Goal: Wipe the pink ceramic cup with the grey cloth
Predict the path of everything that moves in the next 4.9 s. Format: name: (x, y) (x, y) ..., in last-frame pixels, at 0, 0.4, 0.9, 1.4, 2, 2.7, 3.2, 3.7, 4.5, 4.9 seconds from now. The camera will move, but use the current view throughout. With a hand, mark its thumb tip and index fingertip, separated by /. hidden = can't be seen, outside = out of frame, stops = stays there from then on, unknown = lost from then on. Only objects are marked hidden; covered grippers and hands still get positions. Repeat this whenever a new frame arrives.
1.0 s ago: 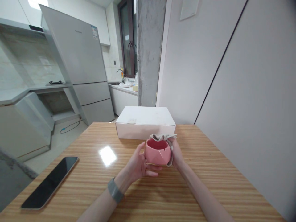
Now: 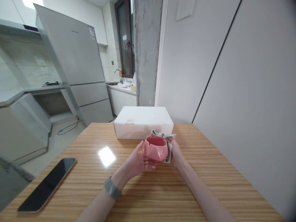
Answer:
pink ceramic cup: (155, 149) (155, 152) (153, 149) (155, 154) (154, 152) (151, 150) (150, 149) (153, 152) (146, 143) (151, 147)
grey cloth: (167, 142) (165, 142) (164, 141) (163, 141) (165, 142) (163, 144) (162, 144) (159, 137) (160, 144) (159, 144)
left hand: (144, 142)/(158, 155) (146, 145)/(154, 149) (144, 144)/(154, 150) (146, 146)/(156, 152) (142, 142)/(155, 151) (145, 144)/(142, 135) (151, 153)/(145, 140) (152, 152)/(154, 148) (152, 154)/(139, 135) (156, 156)/(145, 140)

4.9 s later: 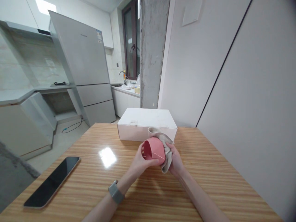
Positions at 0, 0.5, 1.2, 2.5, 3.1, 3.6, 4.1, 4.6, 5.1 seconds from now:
pink ceramic cup: (154, 150) (148, 144) (147, 143) (190, 154) (191, 154) (188, 153) stops
grey cloth: (162, 148) (161, 148) (161, 151) (210, 197) (209, 197) (202, 196) (211, 197) stops
left hand: (159, 160)/(148, 142) (152, 151)/(141, 138) (152, 151)/(138, 133) (200, 164)/(184, 141) (201, 160)/(186, 140) (180, 165)/(180, 163) (142, 193)/(145, 198) (142, 193)/(144, 200) (145, 198)/(145, 205)

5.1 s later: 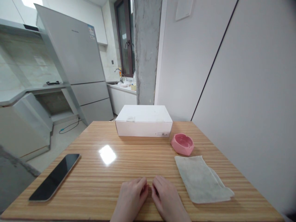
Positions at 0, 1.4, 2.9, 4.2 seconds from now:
pink ceramic cup: (183, 144) (183, 144) (183, 144) (173, 142)
left hand: (144, 185)/(145, 191) (144, 184)/(145, 190) (142, 182)/(145, 185) (179, 151)/(170, 132)

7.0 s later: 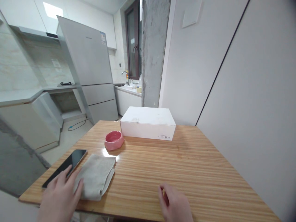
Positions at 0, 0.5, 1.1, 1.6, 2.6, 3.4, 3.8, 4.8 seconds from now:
pink ceramic cup: (114, 141) (114, 141) (114, 141) (114, 141) (114, 141) (114, 141) (114, 141) (121, 139)
left hand: (84, 177)/(84, 169) (142, 179)/(143, 185) (143, 180)/(144, 186) (142, 180)/(143, 186) (142, 180)/(144, 186) (142, 180)/(144, 186) (143, 181)/(144, 187) (126, 140)/(118, 130)
right hand: (161, 189)/(159, 192) (155, 181)/(153, 187) (154, 181)/(153, 187) (155, 181)/(153, 187) (155, 182)/(153, 187) (155, 183)/(153, 188) (155, 185)/(153, 190) (157, 187)/(154, 192)

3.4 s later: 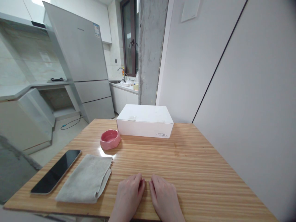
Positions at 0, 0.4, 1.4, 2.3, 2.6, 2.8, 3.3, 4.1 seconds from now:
pink ceramic cup: (111, 139) (111, 139) (117, 138) (148, 142) stops
grey cloth: (86, 179) (86, 179) (86, 179) (86, 179) (86, 179) (86, 179) (94, 186) (162, 186)
left hand: (140, 180)/(141, 186) (140, 180)/(142, 186) (122, 139)/(114, 129) (152, 146)/(149, 133) (129, 160)/(129, 152) (96, 200)/(101, 176) (100, 193)/(104, 182) (164, 195)/(168, 173)
right hand: (153, 182)/(151, 187) (153, 184)/(151, 189) (155, 186)/(152, 191) (155, 187)/(152, 190) (155, 187)/(152, 191) (155, 187)/(152, 191) (150, 181)/(151, 191) (166, 173)/(158, 176)

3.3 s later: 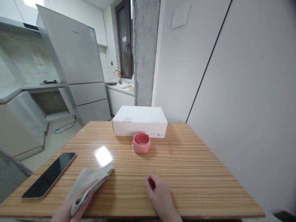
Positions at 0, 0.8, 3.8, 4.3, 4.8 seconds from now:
pink ceramic cup: (142, 142) (142, 142) hidden hidden (141, 154)
grey cloth: (89, 185) (155, 180) (144, 152) (143, 149) (149, 144)
left hand: (96, 192)/(100, 182) (158, 189)/(162, 169) unknown
right hand: (145, 178)/(146, 188) (159, 170)/(153, 173) (144, 172)/(138, 163) (145, 167)/(140, 160) (149, 160)/(143, 153)

